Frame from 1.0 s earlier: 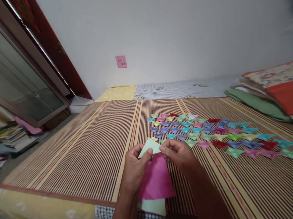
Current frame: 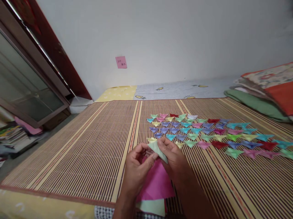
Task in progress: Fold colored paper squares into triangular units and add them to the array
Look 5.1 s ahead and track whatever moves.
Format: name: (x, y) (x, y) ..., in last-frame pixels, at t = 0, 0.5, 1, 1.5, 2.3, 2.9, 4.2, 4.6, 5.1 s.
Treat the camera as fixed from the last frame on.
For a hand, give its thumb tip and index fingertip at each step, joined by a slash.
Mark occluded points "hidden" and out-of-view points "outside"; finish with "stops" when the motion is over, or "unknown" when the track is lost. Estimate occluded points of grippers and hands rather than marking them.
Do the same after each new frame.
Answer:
light green folded origami paper: (157, 150) (155, 148) (147, 144) (154, 150) (153, 147) (154, 151) (157, 159) (158, 161) (158, 164)
left hand: (158, 152)/(155, 152) (157, 150)/(159, 144) (151, 149)/(151, 140) (151, 149)/(155, 140) (153, 151)/(150, 156) (154, 154)/(155, 160) (160, 153)/(162, 162) (157, 152)/(154, 156) (157, 158)/(161, 158)
right hand: (157, 140)/(158, 146) (155, 140)/(159, 137) (149, 151)/(149, 144) (161, 146)/(156, 146) (158, 143)/(155, 144) (157, 145)/(155, 150) (158, 149)/(153, 147) (155, 148)/(156, 153) (154, 147)/(155, 153)

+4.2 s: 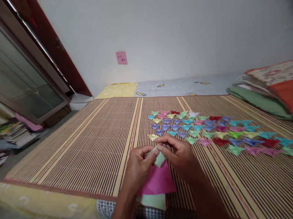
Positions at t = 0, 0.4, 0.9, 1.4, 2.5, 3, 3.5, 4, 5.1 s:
light green folded origami paper: (158, 156) (159, 157) (160, 160) (148, 147) (151, 151) (151, 150) (150, 150) (149, 150) (156, 152)
left hand: (162, 149)/(163, 158) (158, 148)/(155, 153) (159, 155)/(162, 155) (147, 148)/(147, 139) (153, 147)/(155, 141) (148, 144)/(152, 139) (149, 141)/(148, 146) (148, 141)/(143, 145) (159, 149)/(157, 152)
right hand: (159, 145)/(154, 143) (156, 144)/(157, 150) (155, 144)/(156, 149) (159, 150)/(155, 146) (152, 145)/(151, 151) (156, 143)/(157, 148) (155, 143)/(157, 150) (154, 144)/(157, 152) (157, 141)/(158, 148)

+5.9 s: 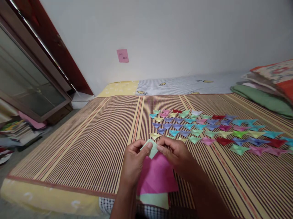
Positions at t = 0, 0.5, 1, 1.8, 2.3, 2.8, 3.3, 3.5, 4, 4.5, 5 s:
light green folded origami paper: (152, 148) (152, 149) (150, 151) (150, 138) (152, 144) (154, 142) (153, 140) (153, 139) (153, 141) (153, 142) (154, 144)
left hand: (152, 143)/(151, 151) (157, 145)/(154, 151) (150, 141)/(151, 149) (150, 140)/(150, 139) (157, 146)/(156, 140) (153, 144)/(153, 150) (153, 142)/(151, 144) (152, 141)/(150, 142) (152, 141)/(150, 144) (152, 141)/(149, 144) (160, 144)/(157, 146)
right hand: (157, 145)/(157, 153) (157, 142)/(159, 148) (156, 147)/(158, 152) (156, 142)/(156, 144) (158, 143)/(155, 145) (157, 141)/(159, 145) (158, 140)/(161, 146) (159, 141)/(161, 146) (158, 140)/(162, 146) (157, 141)/(161, 142) (158, 141)/(156, 145)

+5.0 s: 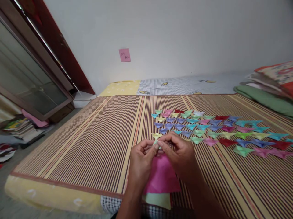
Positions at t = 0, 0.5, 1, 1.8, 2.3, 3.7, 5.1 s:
left hand: (163, 144)/(159, 146) (154, 142)/(155, 144) (154, 141)/(156, 143) (153, 142)/(158, 143) (154, 142)/(158, 141) (156, 144)/(162, 141) (164, 146)/(162, 147)
right hand: (160, 140)/(158, 144) (160, 142)/(158, 146) (163, 140)/(164, 150) (162, 140)/(161, 151) (164, 139)/(164, 152) (159, 140)/(158, 143) (165, 137)/(165, 140)

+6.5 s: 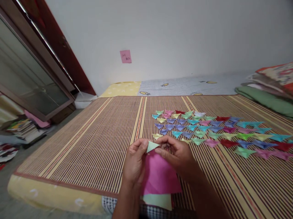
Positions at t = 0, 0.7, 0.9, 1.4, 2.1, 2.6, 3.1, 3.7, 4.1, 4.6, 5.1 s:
light green folded origami paper: (152, 146) (160, 140) (162, 139) (156, 143) (155, 141) (154, 142) (155, 143) (155, 142) (153, 142) stops
left hand: (149, 139)/(151, 144) (152, 140)/(147, 137) (161, 145)/(158, 141) (153, 146)/(156, 145) (159, 143)/(155, 142) (155, 143)/(155, 142) (156, 143)/(153, 146) (154, 142)/(152, 143) (153, 142)/(151, 143) (151, 142)/(147, 142) (150, 141)/(146, 142)
right hand: (156, 148)/(154, 147) (165, 142)/(164, 143) (168, 140)/(166, 142) (163, 143)/(160, 144) (160, 142)/(157, 142) (158, 142)/(158, 145) (159, 142)/(160, 146) (158, 142)/(159, 146) (157, 143)/(159, 148) (156, 143)/(157, 147) (156, 143)/(158, 144)

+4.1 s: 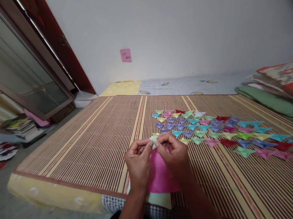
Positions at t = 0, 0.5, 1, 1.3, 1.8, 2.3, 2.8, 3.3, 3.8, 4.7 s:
left hand: (153, 141)/(151, 142) (151, 141)/(147, 141) (150, 141)/(146, 141) (150, 139)/(143, 135) (159, 145)/(151, 136) (154, 141)/(152, 139) (149, 144)/(147, 136) (150, 144)/(151, 140) (153, 145)/(156, 145) (154, 142)/(154, 142)
right hand: (158, 142)/(159, 147) (156, 142)/(157, 146) (156, 142)/(158, 143) (154, 143)/(157, 143) (158, 141)/(159, 141) (157, 144)/(157, 143) (156, 143)/(153, 144) (157, 143)/(156, 146) (157, 144)/(158, 148) (158, 142)/(159, 144)

